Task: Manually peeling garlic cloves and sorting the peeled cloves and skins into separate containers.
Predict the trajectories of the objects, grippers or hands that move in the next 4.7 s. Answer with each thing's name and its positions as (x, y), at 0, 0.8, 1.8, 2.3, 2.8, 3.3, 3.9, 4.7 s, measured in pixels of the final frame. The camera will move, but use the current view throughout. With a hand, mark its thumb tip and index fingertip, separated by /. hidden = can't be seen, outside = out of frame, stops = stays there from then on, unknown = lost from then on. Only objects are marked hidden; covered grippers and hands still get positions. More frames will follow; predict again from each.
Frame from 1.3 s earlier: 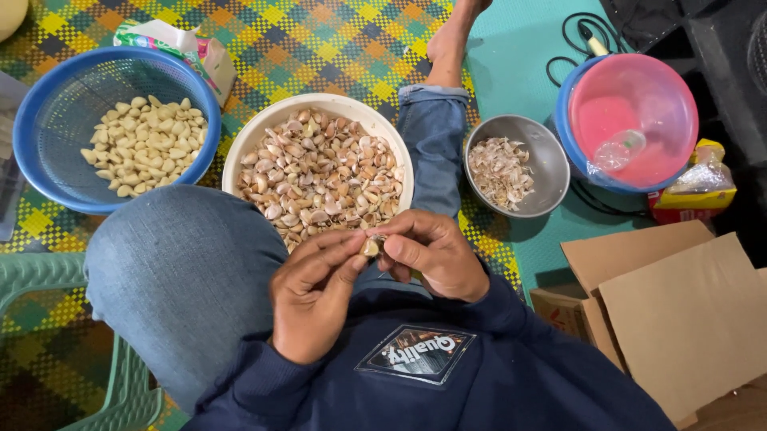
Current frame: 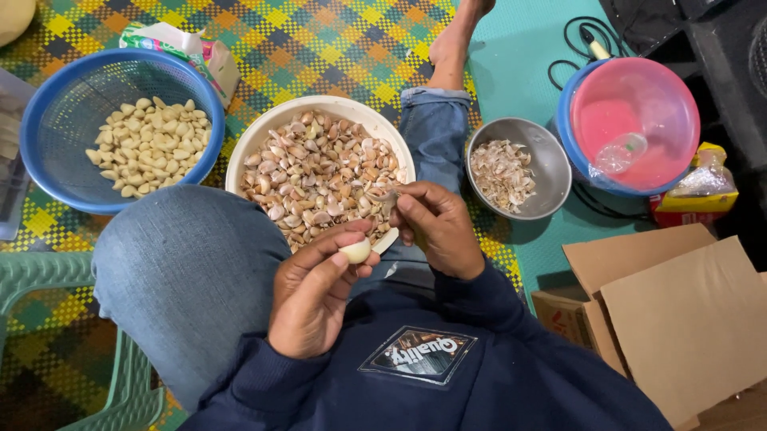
left hand: (345, 256)/(360, 239) (361, 259)/(353, 233) (355, 256)/(344, 234) (357, 257)/(343, 236) (357, 255)/(351, 224) (360, 256)/(346, 226) (366, 255)/(352, 227) (366, 263)/(357, 237)
right hand: (403, 202)/(395, 195) (393, 269)/(376, 241) (382, 265)/(370, 240) (383, 261)/(370, 240) (390, 257)/(376, 240) (392, 246)/(375, 227) (400, 235)/(384, 221) (537, 169)/(521, 189)

